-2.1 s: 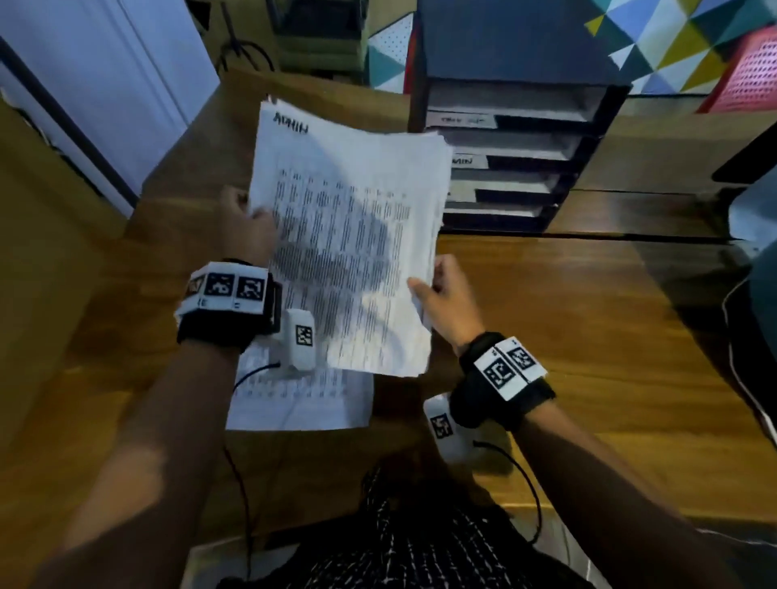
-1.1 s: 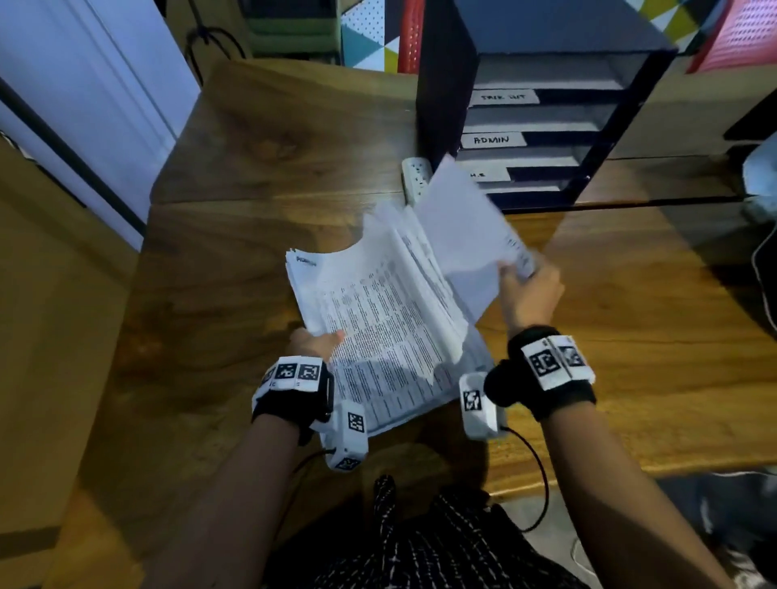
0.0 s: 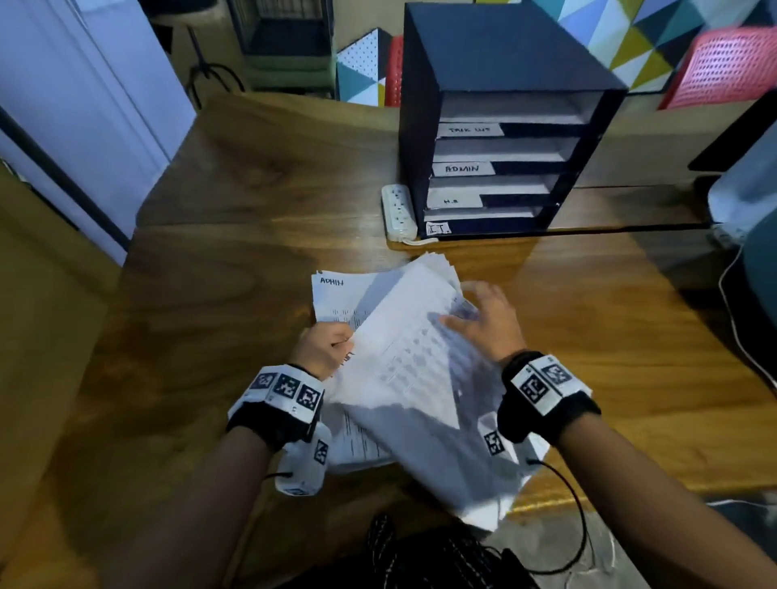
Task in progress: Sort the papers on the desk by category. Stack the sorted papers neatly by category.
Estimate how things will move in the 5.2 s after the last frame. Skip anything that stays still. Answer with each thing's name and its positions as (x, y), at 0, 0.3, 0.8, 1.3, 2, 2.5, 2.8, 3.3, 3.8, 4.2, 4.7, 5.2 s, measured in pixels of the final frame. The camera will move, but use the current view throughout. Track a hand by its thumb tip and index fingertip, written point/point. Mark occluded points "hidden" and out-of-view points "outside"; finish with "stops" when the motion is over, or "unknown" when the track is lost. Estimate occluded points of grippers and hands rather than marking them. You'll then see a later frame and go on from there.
thick stack of printed papers: (350, 318) (354, 358) (420, 369) (430, 388) (432, 390) (426, 381) (426, 379) (435, 380) stops
printed sheets marked ADMIN: (425, 383) (435, 384) (433, 367) (434, 387) (429, 383) (421, 370) (423, 368) (433, 370) (435, 375) (439, 376) (440, 372) (440, 366)
left hand: (348, 342)/(350, 346) (345, 313)/(343, 317) (375, 349)/(332, 347) (370, 338)/(329, 316) (372, 334)/(350, 307) (358, 309)/(364, 311) (357, 309)/(361, 312) (356, 313)/(350, 294) (356, 318)/(350, 309) (371, 323)/(367, 315) (385, 315)/(376, 323) (363, 320)/(370, 314)
right hand: (441, 306)/(455, 294) (468, 344)/(465, 345) (472, 338)/(476, 330) (471, 334)/(480, 328) (376, 352)/(393, 318) (379, 340)/(382, 293) (378, 321)/(375, 302) (388, 319)/(389, 304) (386, 330)/(388, 323) (391, 329)/(391, 321) (391, 322)/(387, 285) (417, 340)/(417, 341)

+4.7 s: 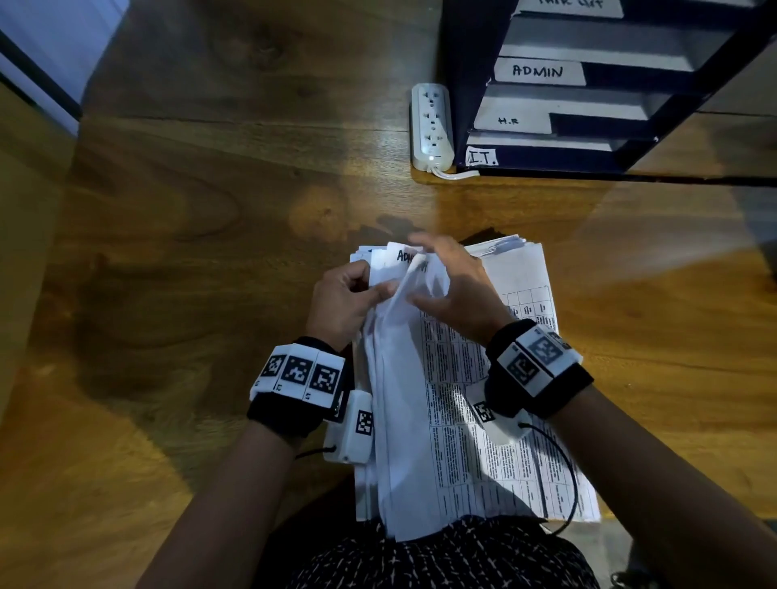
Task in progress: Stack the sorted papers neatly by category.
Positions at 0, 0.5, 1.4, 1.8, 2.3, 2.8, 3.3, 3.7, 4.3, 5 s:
thick stack of printed papers: (461, 383) (461, 383) (468, 370) (468, 370) (468, 370) (469, 386) (476, 374) (470, 381) (470, 388) (475, 390)
printed sheets marked ADMIN: (467, 386) (472, 391) (347, 241) (254, 318) (261, 319) (259, 312) stops
printed sheets marked I.T.: hidden (406, 287) (475, 350) (475, 350) (475, 350) (476, 378) (475, 367) (469, 393) (469, 406) (477, 409)
printed sheets marked TASK LIST: hidden hidden hidden hidden hidden hidden hidden (427, 252) (430, 260) (433, 270)
left hand: (402, 286)/(388, 291) (372, 284)/(382, 275) (289, 240)/(283, 219) (221, 279)/(184, 253) (254, 340)/(224, 267) (361, 280)/(345, 248) (379, 250)/(389, 254) (365, 246)/(372, 242) (385, 317)/(417, 311) (393, 269)/(386, 261)
right hand: (407, 293)/(407, 242) (440, 329)/(440, 329) (437, 237)/(473, 190) (309, 318)/(348, 250) (313, 334)/(328, 281) (416, 244)/(412, 224) (444, 277)/(447, 235) (446, 276)/(436, 275) (446, 338)/(445, 335) (440, 303)/(431, 284)

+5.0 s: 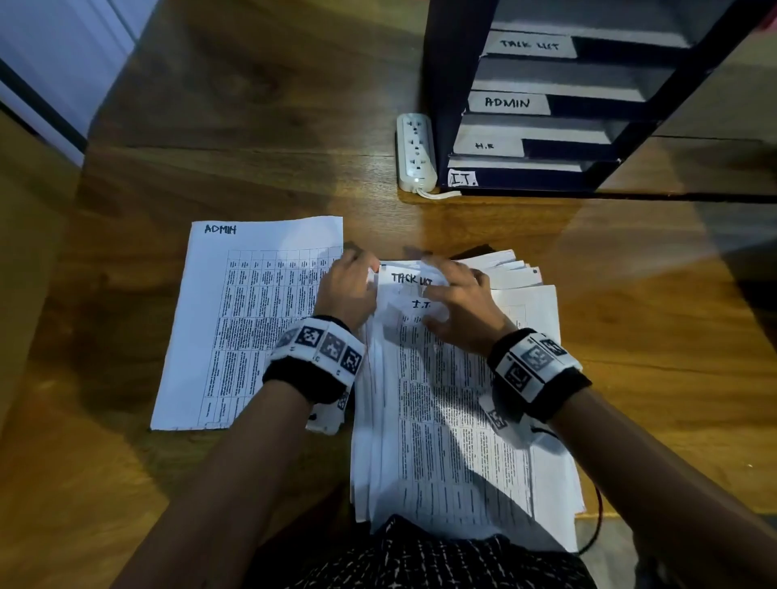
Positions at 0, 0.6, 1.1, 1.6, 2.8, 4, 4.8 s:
thick stack of printed papers: (461, 395) (462, 397) (458, 393) (462, 394) (467, 404) (473, 409) (473, 409)
printed sheets marked ADMIN: (417, 289) (421, 293) (395, 271) (411, 269) (419, 282) (233, 325) (241, 333)
printed sheets marked I.T.: (464, 413) (466, 415) (462, 411) (466, 412) (474, 417) (443, 408) (418, 356)
printed sheets marked TASK LIST: (419, 282) (415, 285) (412, 287) (413, 303) (430, 310) hidden hidden
left hand: (382, 282)/(375, 275) (383, 311)/(378, 251) (359, 272)/(351, 309) (372, 297)/(377, 273) (397, 290)/(405, 282) (167, 267)/(166, 263) (305, 290)/(281, 249)
right hand: (426, 312)/(417, 295) (429, 353)/(429, 349) (404, 316)/(404, 290) (402, 329)/(420, 330) (434, 321)/(427, 322) (402, 291)/(390, 267) (372, 252)/(366, 264)

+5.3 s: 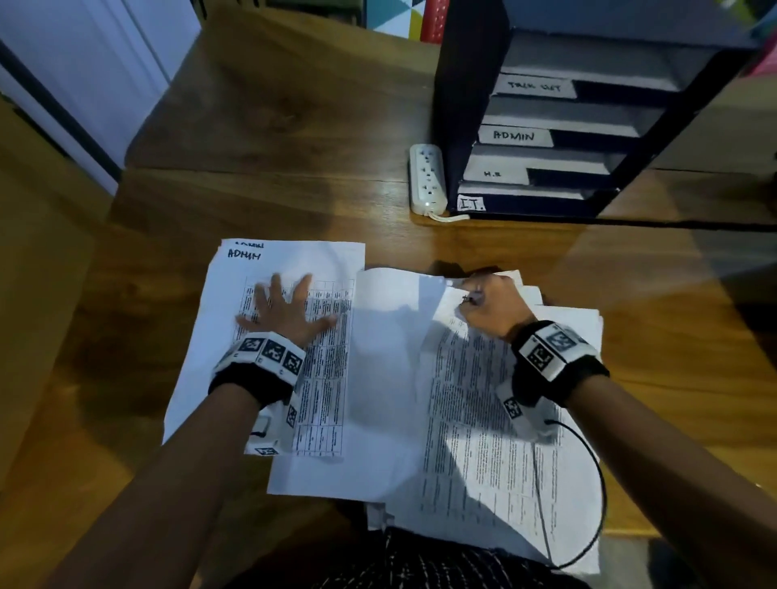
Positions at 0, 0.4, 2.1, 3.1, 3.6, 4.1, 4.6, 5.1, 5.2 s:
printed sheets marked I.T.: (500, 419) (488, 418) (493, 438) (516, 389) (609, 242) (508, 357) (532, 333) (491, 346) (487, 341)
printed sheets marked TASK LIST: hidden hidden hidden hidden hidden hidden (449, 291) (412, 294) (409, 293)
white printed sheet: (379, 389) (379, 389) (468, 255) (397, 265) (400, 266) (407, 309) (400, 305) hidden hidden
left hand: (338, 315)/(307, 275) (346, 321)/(311, 280) (370, 263)/(373, 268) (349, 299)/(347, 278) (396, 315)/(399, 306) (433, 333)/(426, 350) (430, 331)/(418, 366) (403, 337)/(397, 330) (401, 333)/(401, 336)
right hand: (461, 307)/(449, 290) (416, 282)/(425, 266) (544, 254)/(500, 248) (586, 351)/(587, 351) (741, 226)/(731, 222) (581, 329)/(592, 338) (627, 325)/(614, 333) (555, 314)/(553, 321) (545, 318)/(544, 310)

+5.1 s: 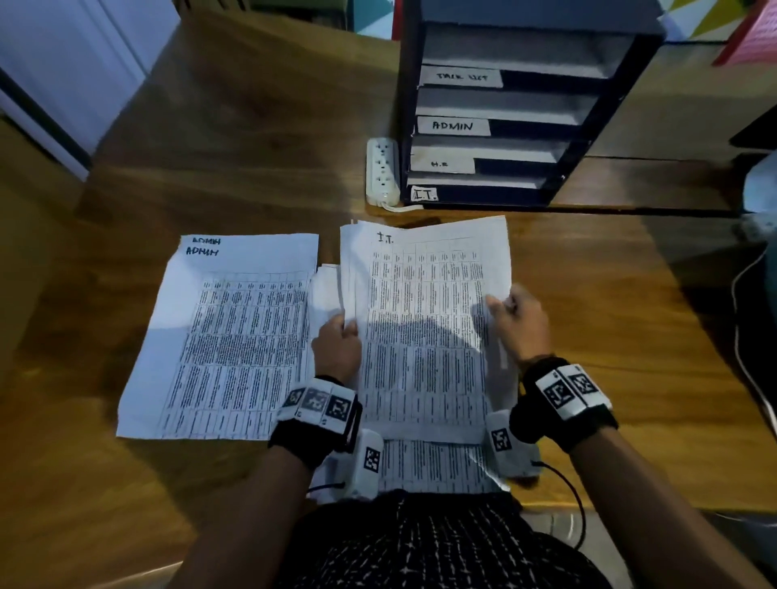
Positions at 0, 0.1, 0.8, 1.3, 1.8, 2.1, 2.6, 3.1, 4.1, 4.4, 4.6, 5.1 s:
printed sheets marked I.T.: (431, 328) (427, 324) (559, 296) (597, 346) (577, 332) (588, 311) (570, 313) (560, 346) (440, 328) (431, 324) (390, 218) (216, 237)
printed sheets marked TASK LIST: (354, 279) (352, 278) (472, 273) (520, 298) (501, 263) (490, 246) (496, 287) (535, 347) (582, 337) stops
left hand: (346, 321)/(345, 315) (343, 316)/(348, 321) (460, 289)/(468, 270) (522, 331)/(515, 310) (535, 294)/(513, 299) (494, 266)/(491, 278) (493, 277)/(487, 277) (341, 313)/(351, 292) (349, 299)/(338, 276) (379, 294)/(377, 285) (323, 213)/(318, 204) (190, 269)/(183, 245)
right hand: (492, 297)/(487, 303) (480, 299)/(483, 293) (625, 293)/(630, 289) (649, 350)/(656, 350) (618, 335)/(618, 334) (616, 328)/(619, 316) (605, 318)/(609, 308) (621, 326)/(621, 319) (488, 296)/(494, 299) (493, 295)/(504, 273) (475, 233)/(487, 205) (324, 252)/(338, 236)

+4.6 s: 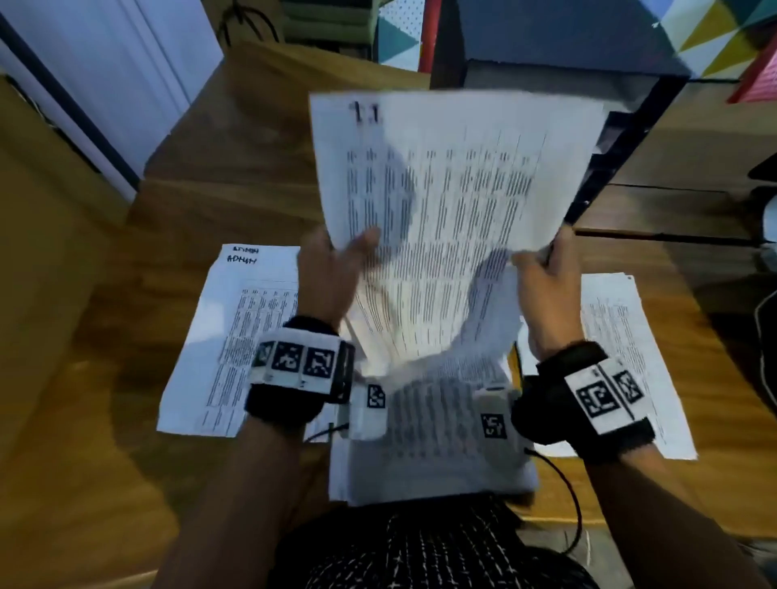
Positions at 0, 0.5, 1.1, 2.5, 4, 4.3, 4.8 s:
thick stack of printed papers: (425, 431) (425, 431) (425, 431) (425, 431) (472, 381) (455, 385) (449, 386)
printed sheets marked I.T.: (443, 231) (282, 243) (248, 352) (237, 388) (231, 395) stops
left hand: (374, 225)/(369, 217) (244, 273)/(237, 251) (212, 350)/(197, 338) (206, 378)/(189, 339) (401, 348)/(348, 330) (382, 352)/(352, 310) (377, 347)/(364, 323)
right hand: (513, 249)/(527, 223) (371, 261)/(382, 247) (291, 355)/(297, 345) (292, 394)/(309, 353) (561, 347)/(556, 343) (507, 350)/(510, 340) (495, 355)/(499, 336)

